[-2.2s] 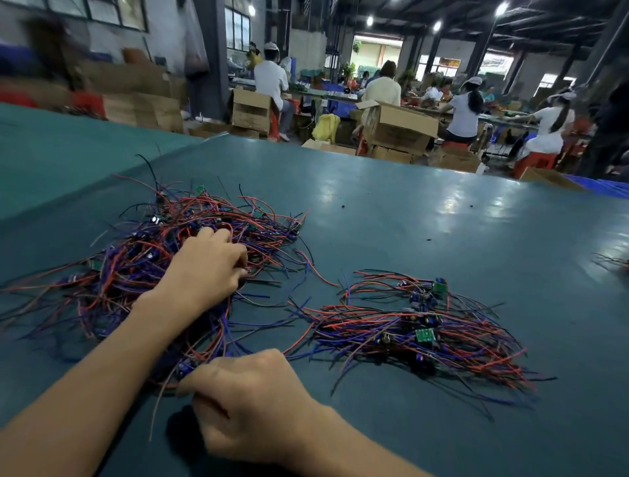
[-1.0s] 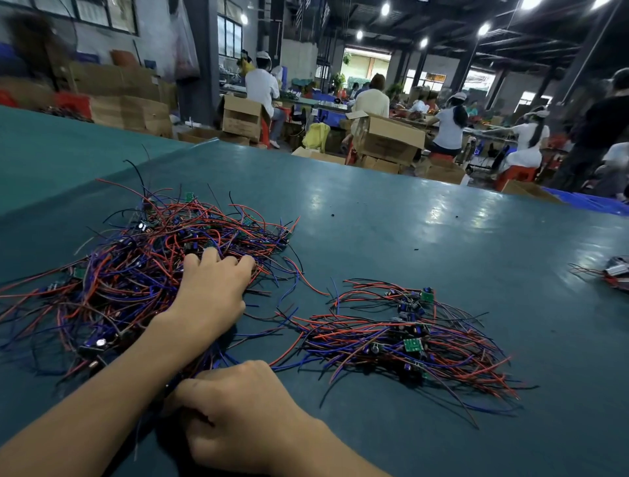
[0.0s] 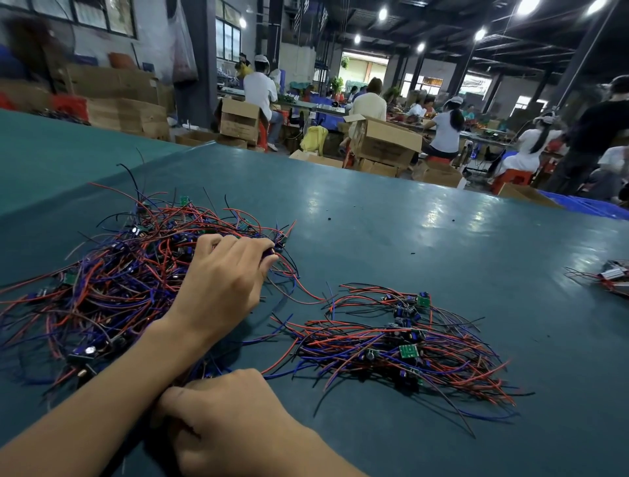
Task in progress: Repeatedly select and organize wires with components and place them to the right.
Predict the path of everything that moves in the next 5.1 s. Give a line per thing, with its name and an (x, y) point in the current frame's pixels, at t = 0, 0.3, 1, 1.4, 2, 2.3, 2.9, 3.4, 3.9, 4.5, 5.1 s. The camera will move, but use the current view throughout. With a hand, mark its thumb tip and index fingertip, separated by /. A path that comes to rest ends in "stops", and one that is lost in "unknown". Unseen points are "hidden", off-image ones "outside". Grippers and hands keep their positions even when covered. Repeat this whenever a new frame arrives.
small circuit board with wires: (269, 252) (244, 229) (253, 247) (281, 260) (284, 273) (279, 271) (275, 271) (273, 270) (272, 262) (270, 261) (288, 275)
left hand: (271, 255)/(265, 246) (235, 236)/(239, 219) (242, 243)/(258, 218) (269, 265)/(288, 237) (288, 280)/(280, 270) (286, 278)/(271, 273) (281, 278)/(264, 273) (281, 276)/(265, 270) (274, 273)/(270, 256) (274, 266)/(263, 255) (290, 280)/(288, 266)
right hand: (180, 416)/(160, 406) (177, 414)/(162, 406) (275, 263)/(263, 283) (286, 266)/(279, 276) (299, 268)/(292, 280) (323, 256)/(317, 264) (361, 232)/(346, 242) (370, 233)/(354, 239) (370, 239)/(363, 240) (372, 247)/(378, 236) (296, 276)/(293, 258)

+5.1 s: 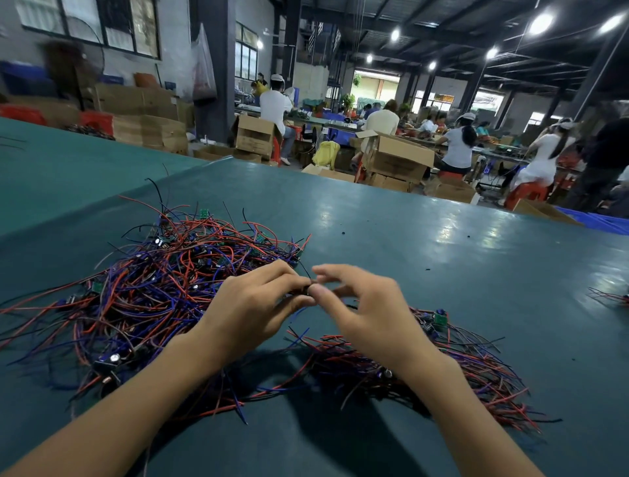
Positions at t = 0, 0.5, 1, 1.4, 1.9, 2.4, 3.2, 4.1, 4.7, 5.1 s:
small circuit board with wires: (308, 289) (330, 299) (359, 286) (376, 287) (384, 294) (386, 296) (366, 289) (411, 363) hidden hidden
left hand: (309, 295)/(307, 280) (312, 301)/(315, 294) (307, 284)/(304, 287) (295, 283)/(293, 283) (286, 276)/(284, 268) (275, 273)/(281, 267) (255, 268)/(265, 262) (300, 321)/(303, 320) (228, 276)/(217, 271) (228, 281)/(216, 276)
right hand: (316, 290)/(312, 273) (326, 300)/(324, 293) (361, 284)/(361, 283) (380, 285)/(377, 285) (382, 306)/(379, 294) (392, 289)/(377, 294) (376, 303)/(388, 300) (440, 363)/(439, 362) (432, 320)/(419, 305) (267, 374)/(258, 368)

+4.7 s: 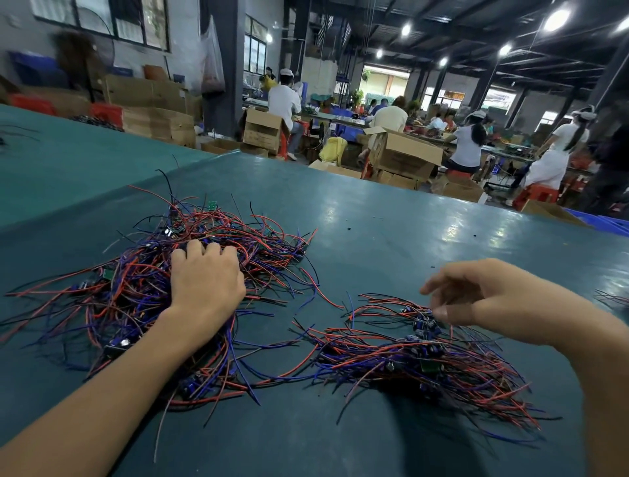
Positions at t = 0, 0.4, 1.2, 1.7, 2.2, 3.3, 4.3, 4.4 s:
small circuit board with wires: hidden hidden hidden hidden (298, 255) (333, 301) (311, 273) (314, 274)
left hand: (235, 267)/(225, 262) (234, 272)/(223, 267) (230, 248)/(219, 250) (259, 286)/(260, 266) (291, 268)/(292, 243) (331, 300)/(335, 283) (304, 275)/(308, 261) (309, 274)/(315, 259)
right hand: (434, 315)/(421, 300) (272, 362)/(263, 356) (253, 387)/(240, 378) (256, 390)/(242, 379) (253, 389)/(242, 378) (330, 273)/(336, 305) (400, 238)/(386, 256) (411, 236)/(390, 253)

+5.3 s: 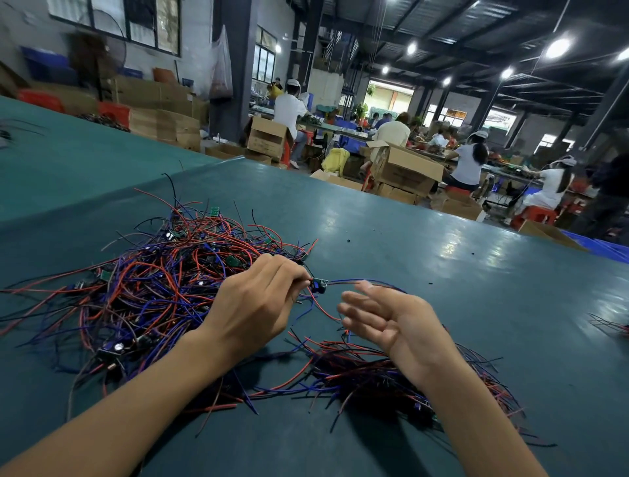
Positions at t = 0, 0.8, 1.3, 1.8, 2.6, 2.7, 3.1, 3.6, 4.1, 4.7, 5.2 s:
small circuit board with wires: (318, 286) (334, 311) (366, 315) (372, 321) (355, 272) (357, 274) (386, 320) (395, 358) (394, 367) stops
left hand: (303, 276)/(298, 275) (319, 310)/(318, 308) (313, 305)/(310, 309) (311, 309)/(305, 315) (276, 258)/(268, 277) (274, 261)/(270, 277) (306, 306)/(299, 310) (314, 340)/(303, 340) (314, 329)/(308, 331) (277, 285)/(259, 269) (280, 277)/(265, 272)
right hand: (361, 287)/(350, 292) (335, 312)/(332, 308) (367, 320)/(360, 316) (376, 326)/(367, 322) (425, 272)/(410, 287) (427, 277)/(412, 289) (463, 323)/(459, 331) (486, 382)/(487, 383) (491, 381)/(492, 376) (246, 373)/(266, 391) (239, 387)/(252, 391)

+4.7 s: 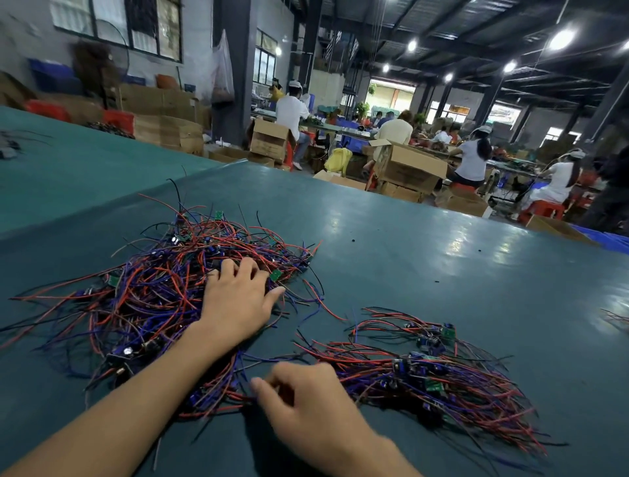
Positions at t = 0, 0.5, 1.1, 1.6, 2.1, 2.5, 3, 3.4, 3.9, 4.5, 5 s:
small circuit board with wires: (276, 275) (275, 279) (316, 260) (334, 287) (343, 304) (345, 306) (352, 317) (346, 326) (338, 347) (337, 357) (331, 356)
left hand: (282, 287)/(264, 271) (285, 278)/(270, 274) (311, 265)/(308, 250) (328, 299)/(335, 289) (353, 314)/(352, 317) (351, 321)/(348, 316) (343, 312)/(344, 311) (343, 324)/(352, 316) (334, 345)/(341, 345) (334, 351)/(341, 354) (336, 351)/(342, 358)
right hand: (253, 375)/(274, 393) (247, 390)/(259, 393) (325, 280)/(329, 264) (343, 301)/(339, 289) (331, 343)/(325, 289) (325, 334)/(330, 316) (340, 302)/(344, 307) (355, 301)/(356, 308) (380, 323)/(371, 337) (421, 315)/(405, 315) (431, 317)/(409, 314)

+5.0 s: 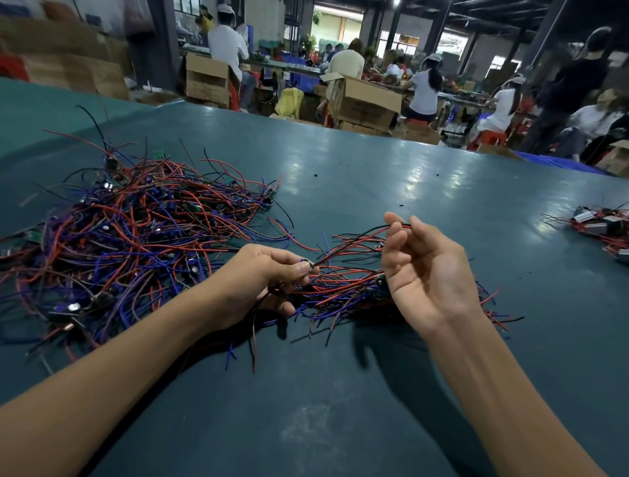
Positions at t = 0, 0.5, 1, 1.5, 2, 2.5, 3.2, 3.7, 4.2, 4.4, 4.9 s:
small circuit board with wires: (308, 265) (296, 238) (296, 237) (289, 234) (283, 228) (267, 220) (268, 223) (279, 217) (311, 250) (349, 224) (391, 266)
left hand: (311, 269)/(318, 276) (298, 235)/(308, 240) (300, 228)/(336, 245) (287, 228)/(300, 234) (280, 223)/(291, 235) (259, 209)/(279, 215) (262, 225)/(299, 206) (273, 214)/(305, 211) (299, 256)/(311, 264) (306, 248)/(316, 252) (311, 277)/(317, 274)
right hand: (402, 221)/(381, 220) (423, 200)/(391, 207) (305, 254)/(284, 279) (295, 272)/(282, 298) (271, 324)/(302, 342) (283, 311)/(324, 333) (315, 267)/(327, 304) (329, 258)/(329, 302) (327, 240)/(319, 232) (394, 209)/(378, 214) (485, 219)/(471, 235)

